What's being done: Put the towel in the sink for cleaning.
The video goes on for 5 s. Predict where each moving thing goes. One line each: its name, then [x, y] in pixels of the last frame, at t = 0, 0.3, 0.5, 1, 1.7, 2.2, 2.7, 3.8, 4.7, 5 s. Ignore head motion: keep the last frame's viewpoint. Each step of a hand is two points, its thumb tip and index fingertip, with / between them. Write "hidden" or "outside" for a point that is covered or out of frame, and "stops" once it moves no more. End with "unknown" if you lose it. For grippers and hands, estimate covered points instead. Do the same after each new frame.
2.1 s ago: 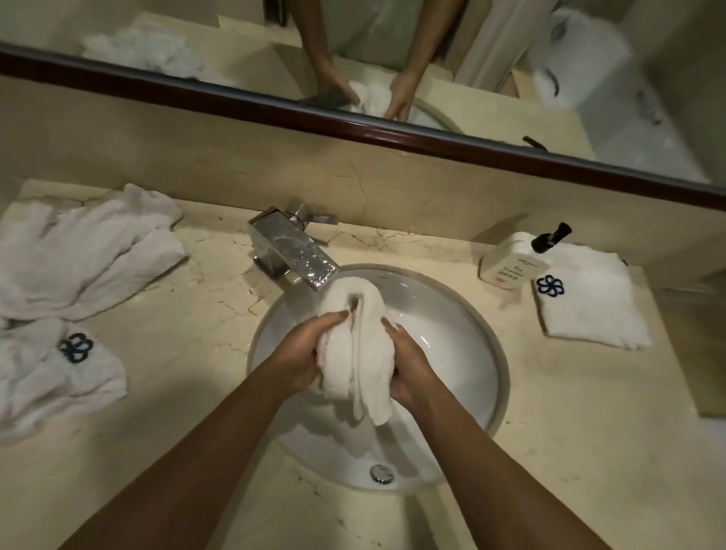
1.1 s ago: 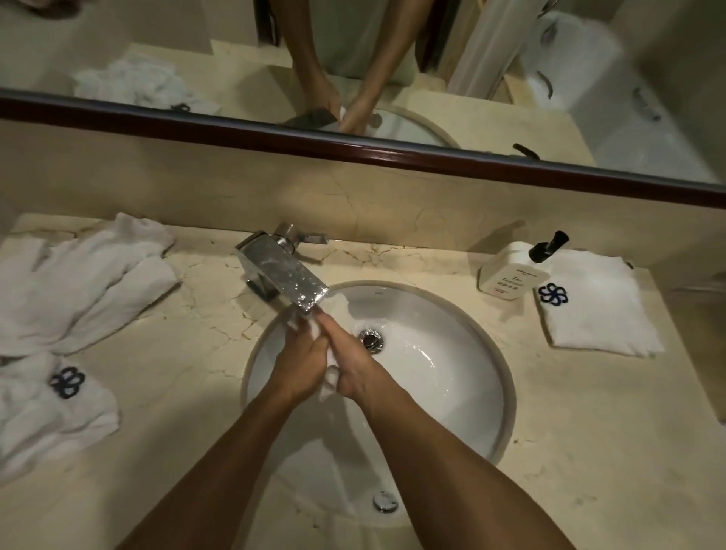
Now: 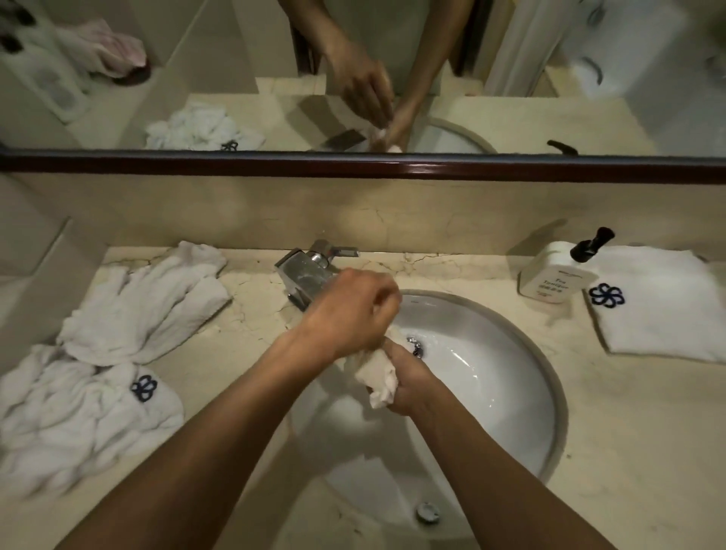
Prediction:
white towel with flower logo: [375, 372] [398, 365] [402, 372] [450, 381] [439, 458] [406, 439] [398, 419] [394, 407] [401, 411] [408, 417]
left hand: [396, 292]/[397, 296] [379, 272]/[364, 261] [374, 272]/[354, 260] [422, 375]/[377, 351] [430, 377]/[444, 396] [420, 377]/[402, 397] [375, 343]/[383, 361] [421, 352]/[416, 359] [377, 320]/[386, 337] [414, 360]/[428, 360]
right hand: [369, 347]/[364, 356] [386, 344]/[386, 355] [398, 356]/[394, 363] [476, 391]/[420, 376] [425, 493]/[417, 494] [387, 472]/[384, 470] [364, 444]/[376, 432] [353, 445]/[363, 447] [374, 447]/[380, 445] unknown

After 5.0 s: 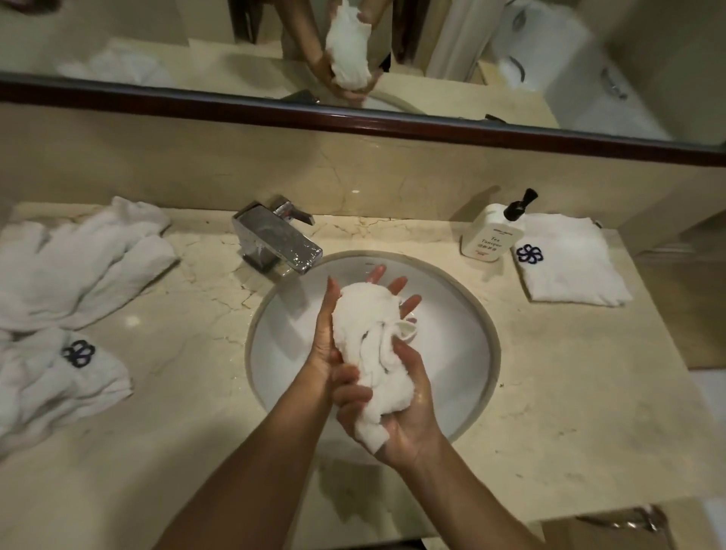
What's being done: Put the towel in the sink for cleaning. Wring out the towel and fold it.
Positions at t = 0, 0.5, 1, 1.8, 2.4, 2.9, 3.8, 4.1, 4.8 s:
white towel with flower logo: [372, 349] [383, 321] [365, 339] [372, 361] [384, 347] [371, 343] [405, 335] [452, 339] [720, 425]
left hand: [376, 299]/[390, 297] [401, 275]/[389, 282] [385, 287]/[377, 293] [343, 270]/[385, 273] [399, 283]/[395, 292] [380, 281]/[374, 300] [373, 305]/[402, 290] [405, 319]/[431, 298] [689, 418]/[668, 333]

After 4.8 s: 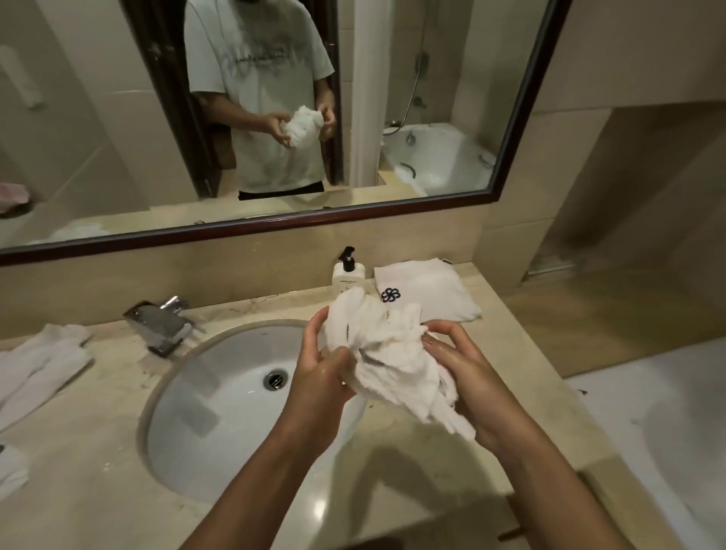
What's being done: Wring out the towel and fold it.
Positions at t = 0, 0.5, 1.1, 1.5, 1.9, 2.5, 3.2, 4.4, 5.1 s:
white towel with flower logo: [388, 355] [430, 347] [474, 350] [461, 346] [461, 350] [464, 357] [448, 335] [421, 311] [425, 339]
left hand: [362, 354]/[344, 304] [423, 354]/[370, 316] [472, 340]/[431, 261] [405, 250]/[417, 262] [386, 266]/[406, 254] [462, 266]/[477, 241] [424, 298]/[416, 301] [353, 244]/[373, 230] [422, 250]/[438, 256]
right hand: [419, 337]/[414, 329] [456, 329]/[470, 312] [458, 266]/[461, 268] [477, 300]/[474, 285] [501, 293]/[488, 275] [469, 271]/[458, 271] [517, 241]/[528, 236] [539, 236]/[530, 262] [493, 288]/[484, 298]

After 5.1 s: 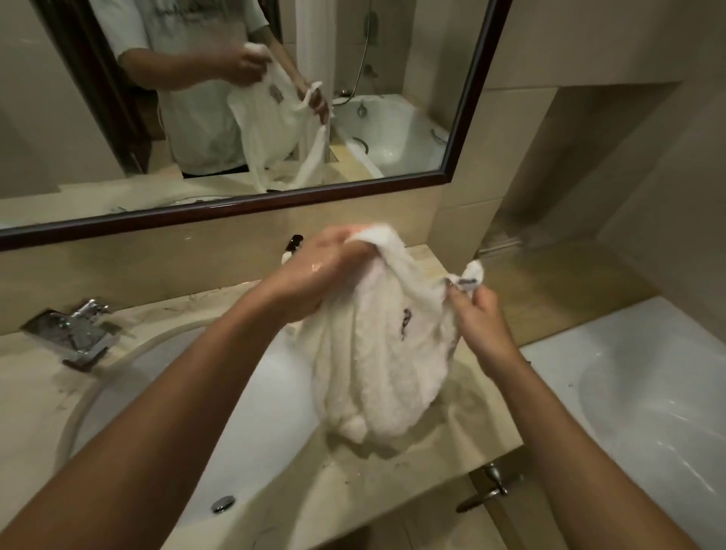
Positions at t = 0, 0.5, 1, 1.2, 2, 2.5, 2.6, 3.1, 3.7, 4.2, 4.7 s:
white towel with flower logo: [380, 340] [396, 338] [382, 405] [377, 405] [369, 388] [382, 401] [380, 406] [368, 408] [367, 399] [365, 399] [361, 396]
left hand: [373, 248]/[390, 255] [349, 253]/[335, 284] [344, 413]/[324, 412] [344, 401]/[332, 408] [355, 366]/[380, 370] [345, 384]/[331, 382] [337, 398]/[327, 414] [328, 374]/[327, 384] [325, 357]/[326, 354] [314, 362]/[312, 365] [307, 348]/[316, 340]
right hand: [448, 279]/[439, 290] [511, 252]/[502, 264] [415, 381]/[414, 388] [389, 390]/[385, 392] [381, 341]/[381, 344] [436, 396]/[435, 405] [445, 396]/[445, 410] [381, 367]/[394, 365] [352, 343]/[350, 334] [335, 356]/[346, 361] [326, 347]/[326, 353]

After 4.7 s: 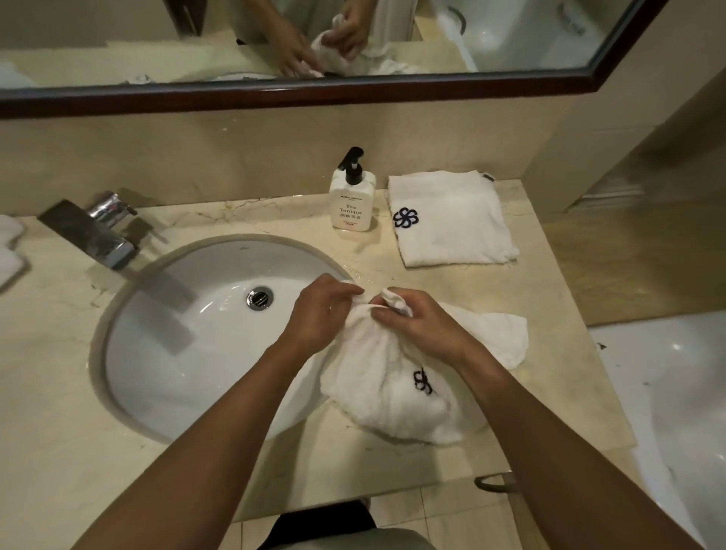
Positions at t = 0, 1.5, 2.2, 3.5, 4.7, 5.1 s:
white towel with flower logo: [403, 372] [410, 374] [400, 380] [410, 376] [407, 367] [416, 332]
left hand: [348, 298]/[360, 289] [350, 306]/[364, 307] [342, 313]/[355, 302] [369, 321]/[359, 328] [368, 302]/[363, 313] [352, 236]/[343, 259]
right hand: [371, 308]/[370, 314] [373, 318]/[382, 311] [354, 310]/[354, 310] [468, 353]/[482, 355] [477, 327]/[479, 322] [527, 270]/[531, 266]

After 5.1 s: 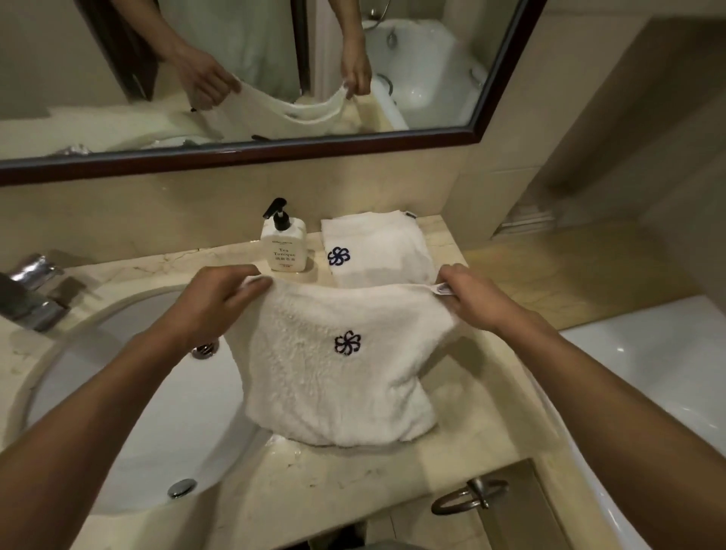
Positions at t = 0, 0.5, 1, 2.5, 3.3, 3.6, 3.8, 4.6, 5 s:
white towel with flower logo: [340, 361] [352, 295] [376, 272] [386, 275] [389, 227] [367, 234] [356, 233] [371, 257] [380, 279]
left hand: [269, 278]/[264, 299] [245, 217]/[227, 212] [210, 167]/[186, 171] [495, 145]/[460, 135] [489, 74]/[456, 96] [472, 72]/[435, 97] [460, 85]/[431, 97] [434, 119]/[417, 125] [448, 199]/[430, 205]
right hand: [437, 294]/[440, 290] [520, 210]/[547, 208] [560, 185]/[603, 199] [461, 56]/[486, 51] [398, 315]/[398, 309] [351, 332]/[372, 321] [344, 327]/[365, 330] [443, 358]/[432, 341] [436, 169]/[432, 147]

